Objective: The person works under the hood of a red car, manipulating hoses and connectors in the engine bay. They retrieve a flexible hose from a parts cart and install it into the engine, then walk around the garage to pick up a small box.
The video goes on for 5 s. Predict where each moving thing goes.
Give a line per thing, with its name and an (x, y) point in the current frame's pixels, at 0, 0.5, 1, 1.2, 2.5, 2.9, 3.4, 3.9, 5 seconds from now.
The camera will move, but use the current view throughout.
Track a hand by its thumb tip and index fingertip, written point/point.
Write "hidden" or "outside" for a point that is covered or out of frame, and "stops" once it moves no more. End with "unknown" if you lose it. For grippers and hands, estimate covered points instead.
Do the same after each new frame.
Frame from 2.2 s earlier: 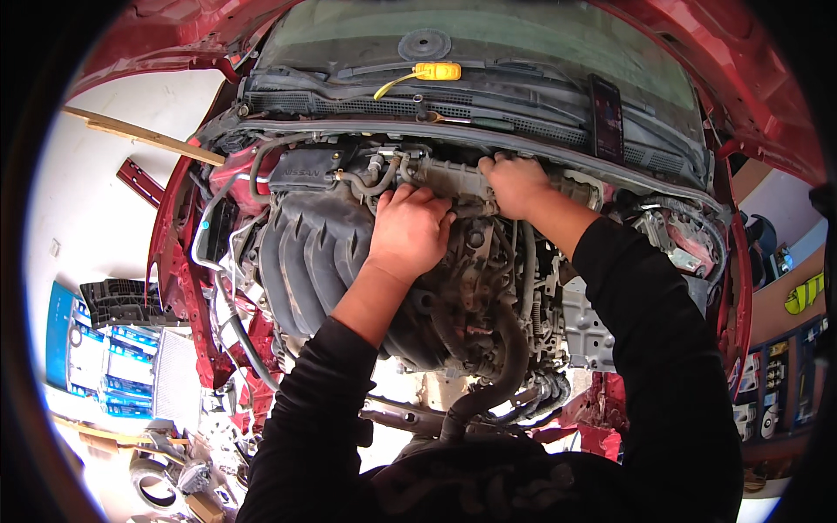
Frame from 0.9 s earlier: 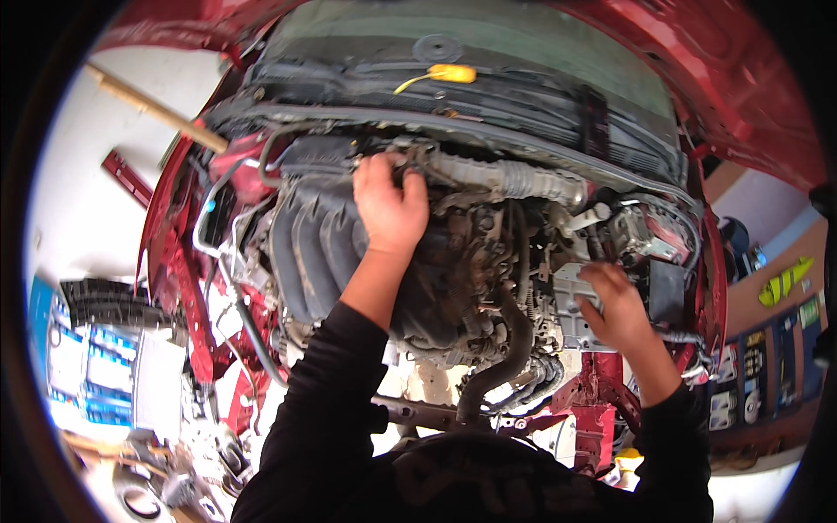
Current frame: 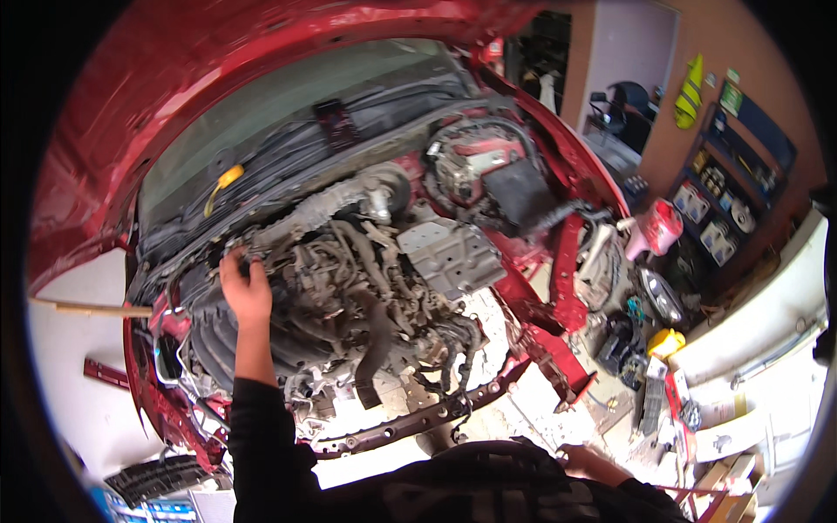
small metal part: hidden (514, 400) (563, 480) (576, 498) hidden hidden hidden hidden hidden
left hand: (255, 258)/(247, 249) (521, 406)/(528, 398) (556, 493)/(571, 484) (568, 507)/(581, 498) outside outside outside (574, 515)/(573, 503) outside
right hand: (555, 464)/(558, 454) outside outside outside outside outside outside outside (619, 482)/(616, 473)

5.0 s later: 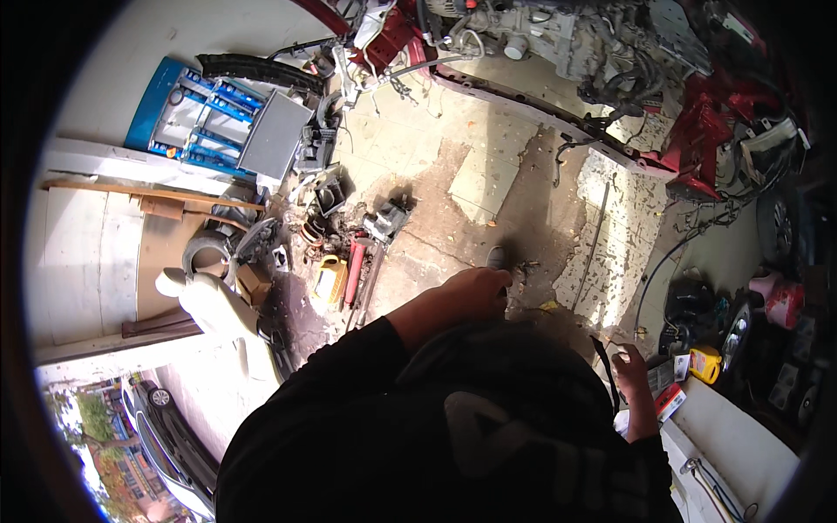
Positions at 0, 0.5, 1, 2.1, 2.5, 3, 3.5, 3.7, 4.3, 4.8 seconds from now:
left hand: (505, 305)/(506, 288) (414, 311)/(416, 296) (381, 298)/(382, 260) (428, 265)/(440, 239) (507, 274)/(522, 249) (621, 259)/(631, 243) (715, 265)/(717, 263) (729, 261)/(726, 263) (757, 280)/(754, 277) (770, 304)/(766, 299)
right hand: (611, 356)/(616, 348) (570, 312)/(568, 304) (521, 304)/(521, 282) (521, 396)/(532, 396) (558, 394)/(562, 394) (559, 403)/(560, 404) (579, 377)/(576, 381) (594, 383)/(588, 384) (675, 379)/(670, 379) (664, 408)/(656, 410)

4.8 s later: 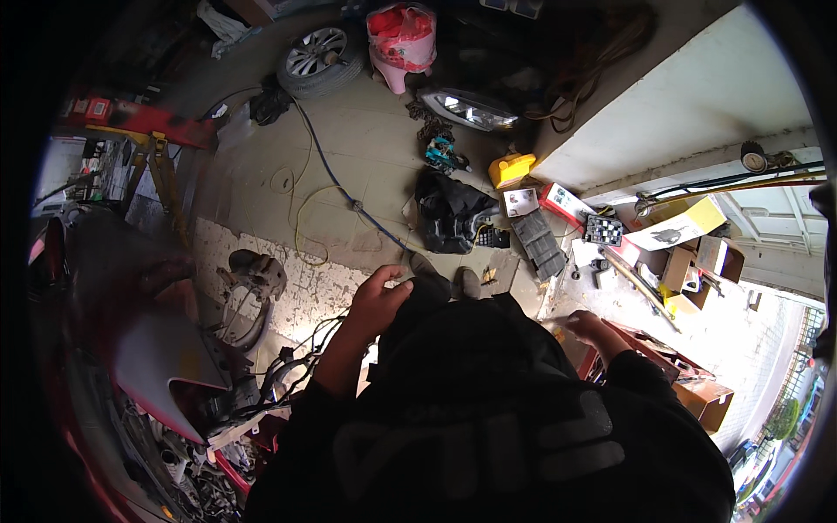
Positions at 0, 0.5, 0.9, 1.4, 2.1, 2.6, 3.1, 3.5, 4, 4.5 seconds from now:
small metal part: (396, 277) (369, 202) (323, 189) (333, 190) (451, 166) (508, 149) (539, 161) (599, 190) (707, 230) hidden
left hand: (406, 283)/(402, 269) (378, 204)/(377, 195) (331, 189)/(334, 184) (343, 189)/(346, 184) (463, 172)/(460, 165) (516, 157)/(514, 148) (540, 170)/(543, 164) (600, 202)/(603, 195) (708, 233)/(713, 222) (775, 207)/(791, 206)
right hand: (563, 327)/(567, 323) (595, 216)/(602, 206) (522, 237)/(530, 220) (515, 282)/(522, 278) (579, 291)/(581, 290) (569, 331)/(571, 334) (542, 342)/(544, 345) (514, 370)/(513, 374) (597, 385)/(600, 385) (638, 325)/(636, 326)

